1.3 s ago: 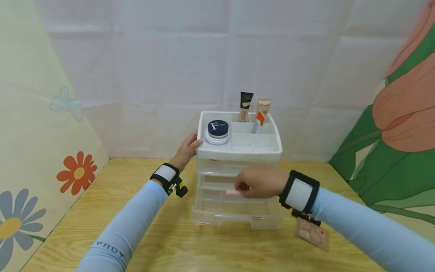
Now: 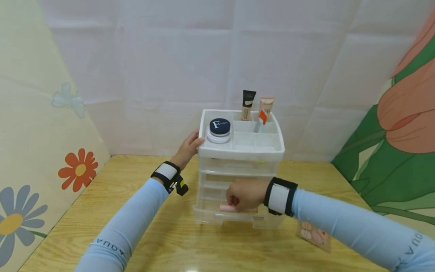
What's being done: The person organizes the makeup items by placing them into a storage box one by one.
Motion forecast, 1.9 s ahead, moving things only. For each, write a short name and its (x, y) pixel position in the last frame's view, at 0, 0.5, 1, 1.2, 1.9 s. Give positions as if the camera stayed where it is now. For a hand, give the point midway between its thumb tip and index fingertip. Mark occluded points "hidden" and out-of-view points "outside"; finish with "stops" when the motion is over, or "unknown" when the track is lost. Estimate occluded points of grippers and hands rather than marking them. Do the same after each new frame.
right hand: (244, 210) (244, 209) (245, 202) (248, 196) (287, 182)

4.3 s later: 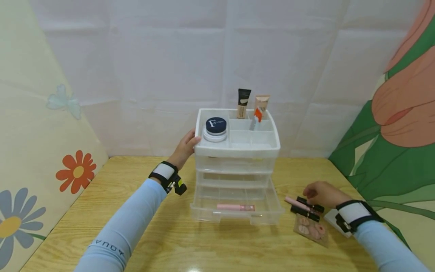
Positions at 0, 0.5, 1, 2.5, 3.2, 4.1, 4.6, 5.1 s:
black lipstick with gold band: (311, 204) (310, 204) (310, 204) (289, 180) (252, 183) (235, 199) stops
right hand: (316, 199) (316, 202) (315, 202) (291, 180) (256, 185) (240, 200) stops

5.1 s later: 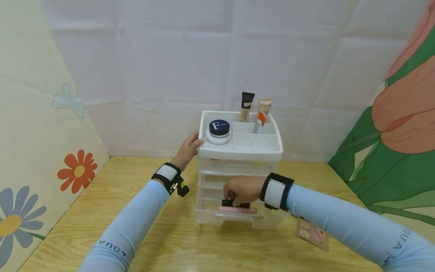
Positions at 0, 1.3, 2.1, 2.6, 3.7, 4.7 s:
pink lip gloss tube: (304, 210) (304, 210) (304, 210) (303, 210) (302, 208) (301, 188)
right hand: (241, 204) (292, 185) (308, 198) (306, 207) (303, 206) (301, 187)

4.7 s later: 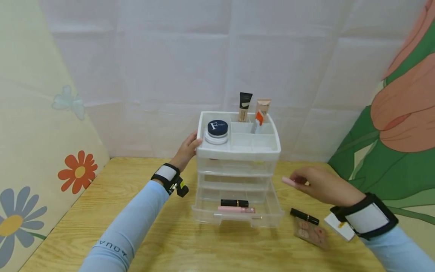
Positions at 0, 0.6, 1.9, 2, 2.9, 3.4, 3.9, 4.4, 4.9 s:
pink lip gloss tube: (298, 187) (267, 183) (233, 195) stops
right hand: (299, 187) (268, 185) (234, 197) (234, 197) (241, 191) (270, 182) (294, 192) (304, 206) (310, 215)

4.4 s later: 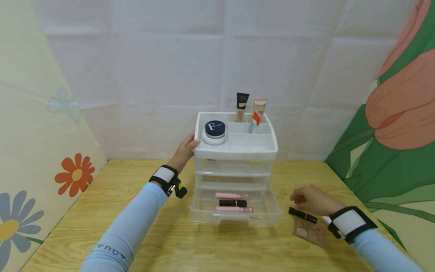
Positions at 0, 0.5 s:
right hand: (302, 205) (308, 214)

